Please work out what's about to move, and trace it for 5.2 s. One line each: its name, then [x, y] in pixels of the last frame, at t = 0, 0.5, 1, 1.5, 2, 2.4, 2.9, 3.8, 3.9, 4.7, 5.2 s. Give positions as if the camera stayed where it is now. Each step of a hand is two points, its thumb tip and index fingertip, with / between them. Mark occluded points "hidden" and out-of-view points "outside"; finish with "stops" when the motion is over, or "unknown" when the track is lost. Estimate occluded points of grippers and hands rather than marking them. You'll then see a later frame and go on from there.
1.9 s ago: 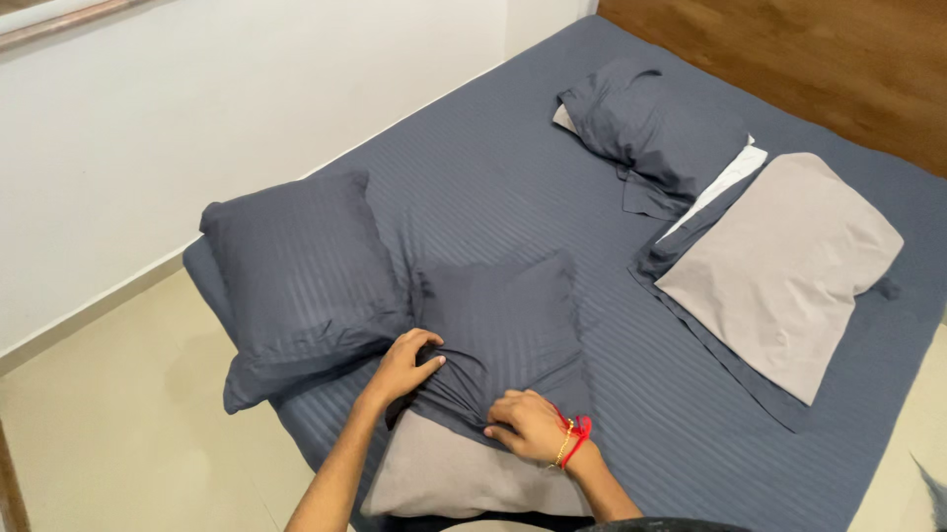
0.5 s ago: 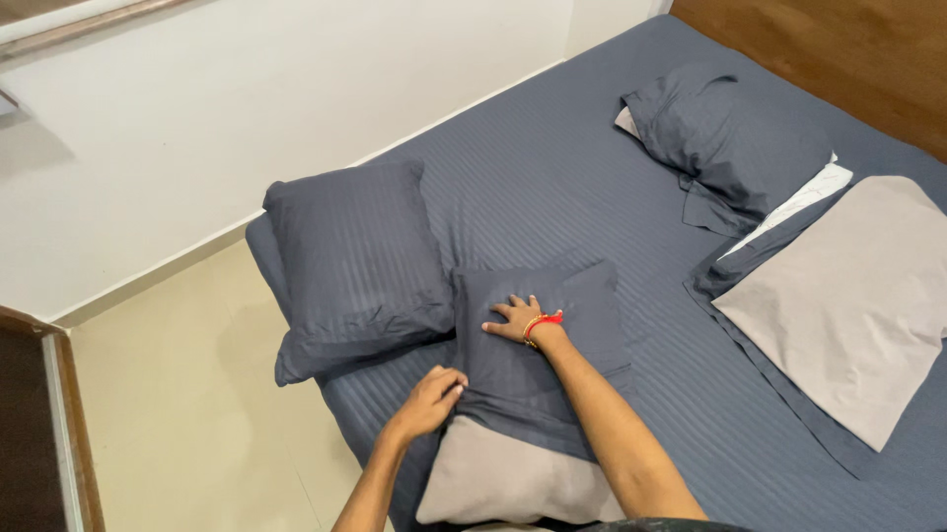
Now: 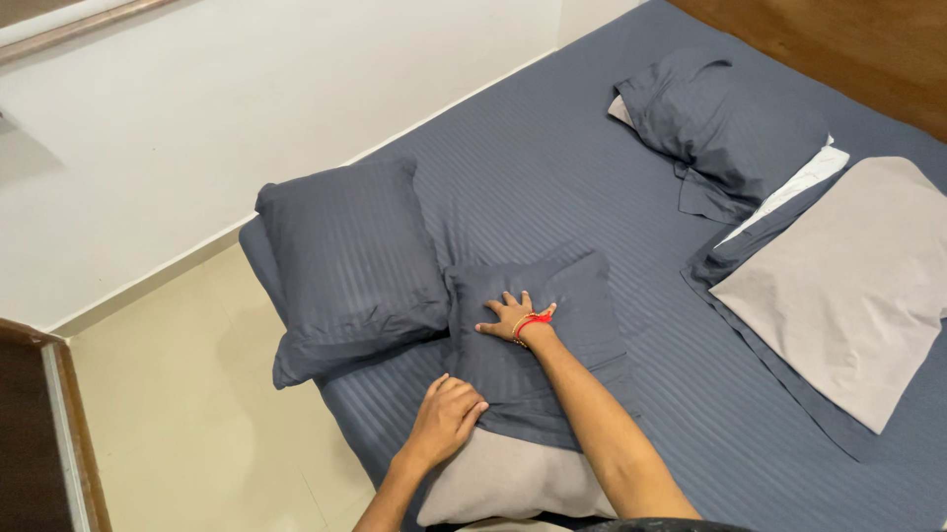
pillow in dark gray striped pillowcase with white logo: [528, 387] [531, 390] [537, 391] [539, 397] [540, 396] [533, 395] [536, 396] [538, 394] [535, 392] [531, 361] [534, 360]
left hand: [486, 405]/[481, 406] [509, 421]/[495, 401] [503, 412]/[499, 413] [517, 402]/[513, 402] [514, 395]/[509, 396] [508, 415]/[502, 406] [459, 412]/[454, 412] [467, 433]/[462, 430] [467, 418]/[457, 415] [478, 351]/[474, 334] [459, 375]/[466, 356]
right hand: [476, 330]/[485, 304] [495, 339]/[498, 315] [572, 377]/[576, 372] [579, 406]/[580, 391] [580, 413]/[579, 415] [581, 407]/[582, 408] [606, 404]/[612, 405] [623, 437]/[621, 443] [622, 432]/[621, 436] [569, 386]/[575, 376] [533, 418]/[542, 393]

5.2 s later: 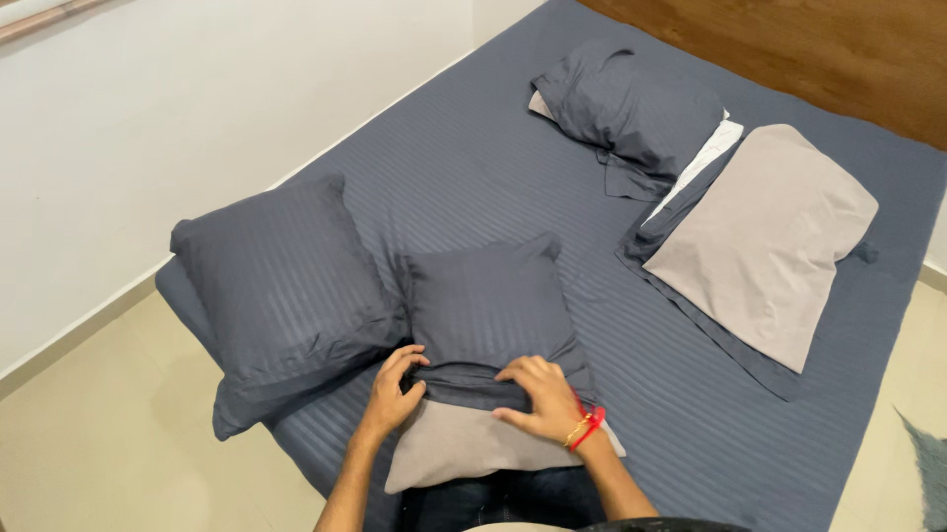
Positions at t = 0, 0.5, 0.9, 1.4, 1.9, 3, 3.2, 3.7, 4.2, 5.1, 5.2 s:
pillow in dark gray striped pillowcase with white logo: [491, 355] [495, 355] [504, 350] [495, 361] [490, 355] [486, 320] [487, 318] [485, 317] [494, 316] [481, 324] [482, 321]
left hand: [420, 383]/[425, 362] [417, 375]/[417, 361] [412, 383]/[413, 377] [419, 360]/[419, 369] [444, 353]/[430, 310] [537, 408]/[544, 359] [536, 389]/[538, 351] [523, 367]/[531, 345] [520, 345]/[528, 334] [449, 372]/[443, 353] [449, 370]/[443, 359]
right hand: [496, 412]/[502, 386] [460, 411]/[465, 387] [448, 411]/[446, 402] [474, 379]/[477, 358] [557, 342]/[570, 309] [573, 371]/[572, 371] [569, 381]/[575, 364] [571, 369]/[578, 350] [564, 402]/[570, 390] [537, 420]/[532, 404] [516, 411]/[511, 389]

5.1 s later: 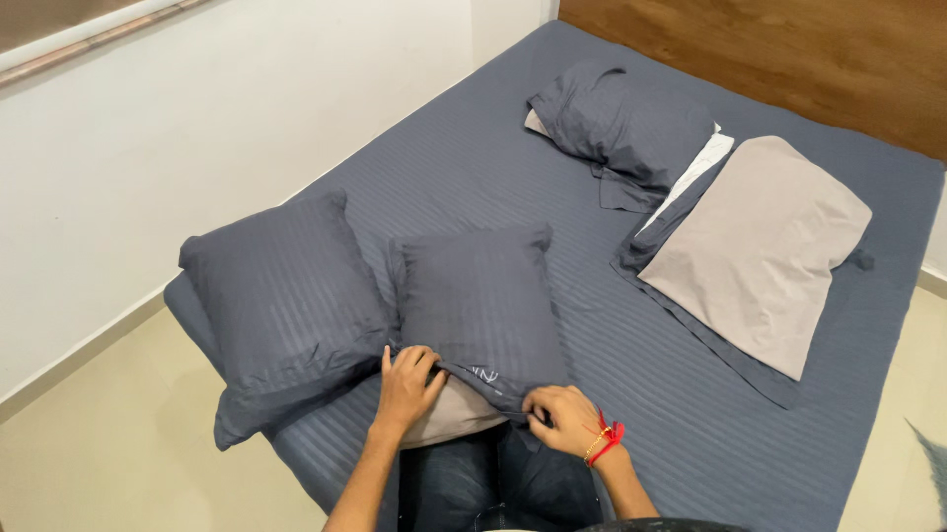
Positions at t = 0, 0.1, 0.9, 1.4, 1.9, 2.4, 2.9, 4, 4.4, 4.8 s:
pillow in dark gray striped pillowcase with white logo: [476, 328] [477, 325] [483, 320] [484, 326] [485, 331] [481, 315] [489, 301] [490, 300] [494, 311] [490, 317]
left hand: [445, 375]/[439, 357] [446, 374]/[439, 363] [405, 369]/[402, 356] [399, 408]/[402, 389] [409, 391]/[406, 378] [383, 358]/[387, 332] [392, 374]/[395, 349] [464, 319]/[466, 296] [466, 369]/[470, 345] [469, 356]/[474, 347]
right hand: [533, 422]/[527, 406] [511, 413]/[506, 391] [434, 338]/[445, 308] [443, 329]/[462, 297] [502, 313]/[540, 284] [541, 276]/[561, 284] [514, 396]/[525, 365] [590, 402]/[589, 374] [592, 409]/[579, 389] [566, 442]/[550, 432]

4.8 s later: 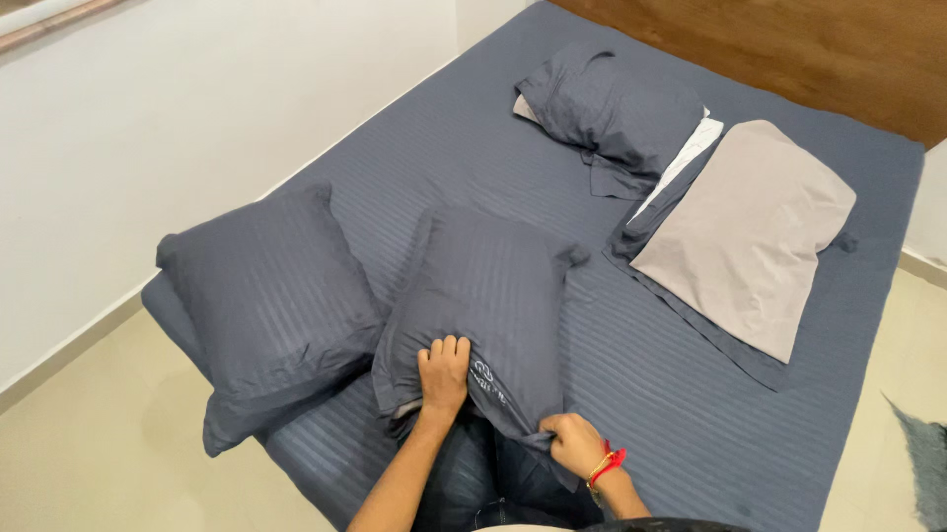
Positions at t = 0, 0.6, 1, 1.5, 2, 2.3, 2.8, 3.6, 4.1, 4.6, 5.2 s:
pillow in dark gray striped pillowcase with white logo: [479, 316] [477, 317] [498, 317] [504, 314] [491, 313] [487, 314] [485, 311] [491, 309] [484, 322] stops
left hand: [459, 357]/[464, 348] [462, 368]/[459, 352] [468, 383]/[461, 366] [428, 390]/[438, 365] [433, 402]/[432, 384] [436, 401]/[431, 381] [435, 382]/[434, 375] [411, 402]/[415, 382] [444, 430]/[422, 417] [421, 407]/[415, 399] [496, 369]/[502, 338]
right hand: [559, 440]/[542, 430] [499, 405]/[502, 409] [499, 412]/[513, 402] [501, 419]/[518, 412] [493, 417]/[512, 406] [489, 416]/[512, 403] [489, 408]/[494, 382] [484, 410]/[488, 402] [490, 426]/[503, 415] [516, 421]/[514, 397] [552, 397]/[543, 390]

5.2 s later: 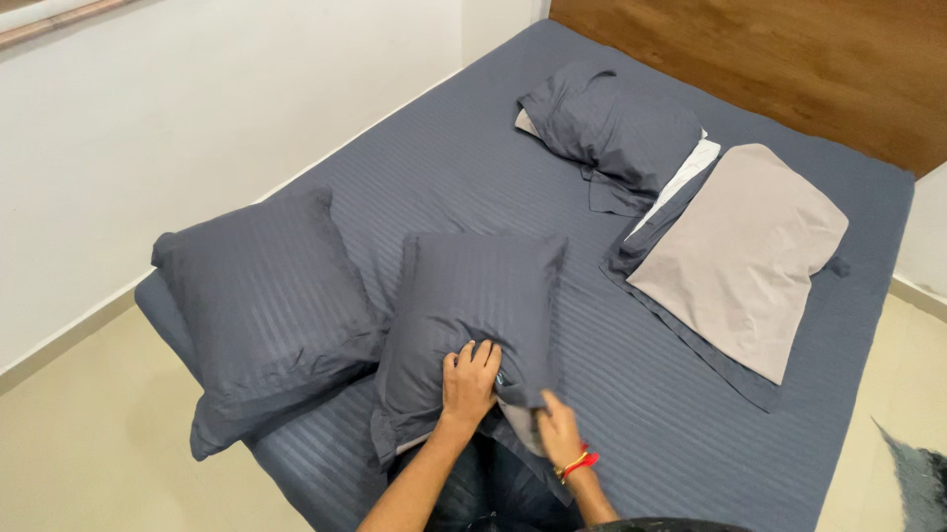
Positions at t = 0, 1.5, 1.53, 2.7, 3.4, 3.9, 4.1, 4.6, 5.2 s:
pillow in dark gray striped pillowcase with white logo: [473, 331] [461, 276] [461, 274] [456, 285] [451, 284] [453, 308] [462, 331] [460, 324] [460, 309]
left hand: [490, 377]/[497, 345] [400, 369]/[397, 359] [399, 366]/[396, 356] [366, 362]/[368, 349] [363, 363]/[369, 350] [356, 411]/[359, 383] [351, 449]/[326, 409] [473, 443]/[461, 404] [346, 363]/[346, 357]
right hand: [544, 406]/[535, 398] [534, 372]/[554, 357] [535, 370]/[549, 360] [541, 386]/[543, 387] [507, 407]/[519, 376] [565, 420]/[567, 414] [567, 438]/[568, 431] [551, 390]/[553, 390] [574, 316]/[572, 326]

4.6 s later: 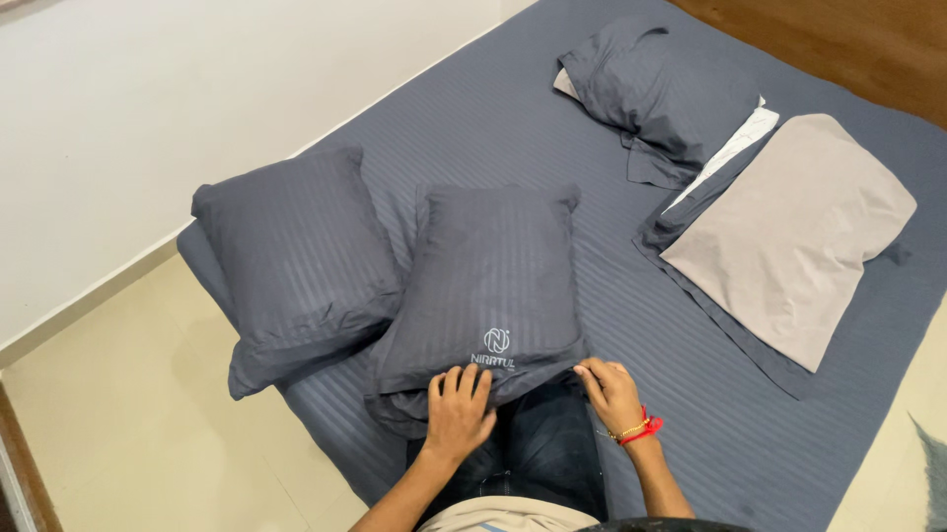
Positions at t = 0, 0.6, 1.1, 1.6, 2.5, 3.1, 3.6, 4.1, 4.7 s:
pillow in dark gray striped pillowcase with white logo: [488, 296] [490, 280] [494, 285] [497, 296] [494, 297] [502, 291] [380, 228] [323, 193] [295, 194]
left hand: [494, 413]/[485, 375] [374, 325]/[374, 319] [362, 374]/[366, 364] [365, 353]/[379, 361] [482, 385]/[472, 340] [478, 359]/[429, 291] [381, 314]/[315, 252] [341, 296]/[318, 220] [335, 315]/[311, 251]
right hand: [577, 369]/[579, 369] [607, 295]/[603, 305] [612, 378]/[606, 372] [623, 363]/[613, 373] [484, 404]/[497, 354] [534, 348]/[582, 319] [442, 281]/[462, 252] [365, 284]/[357, 215] [356, 299]/[347, 241]

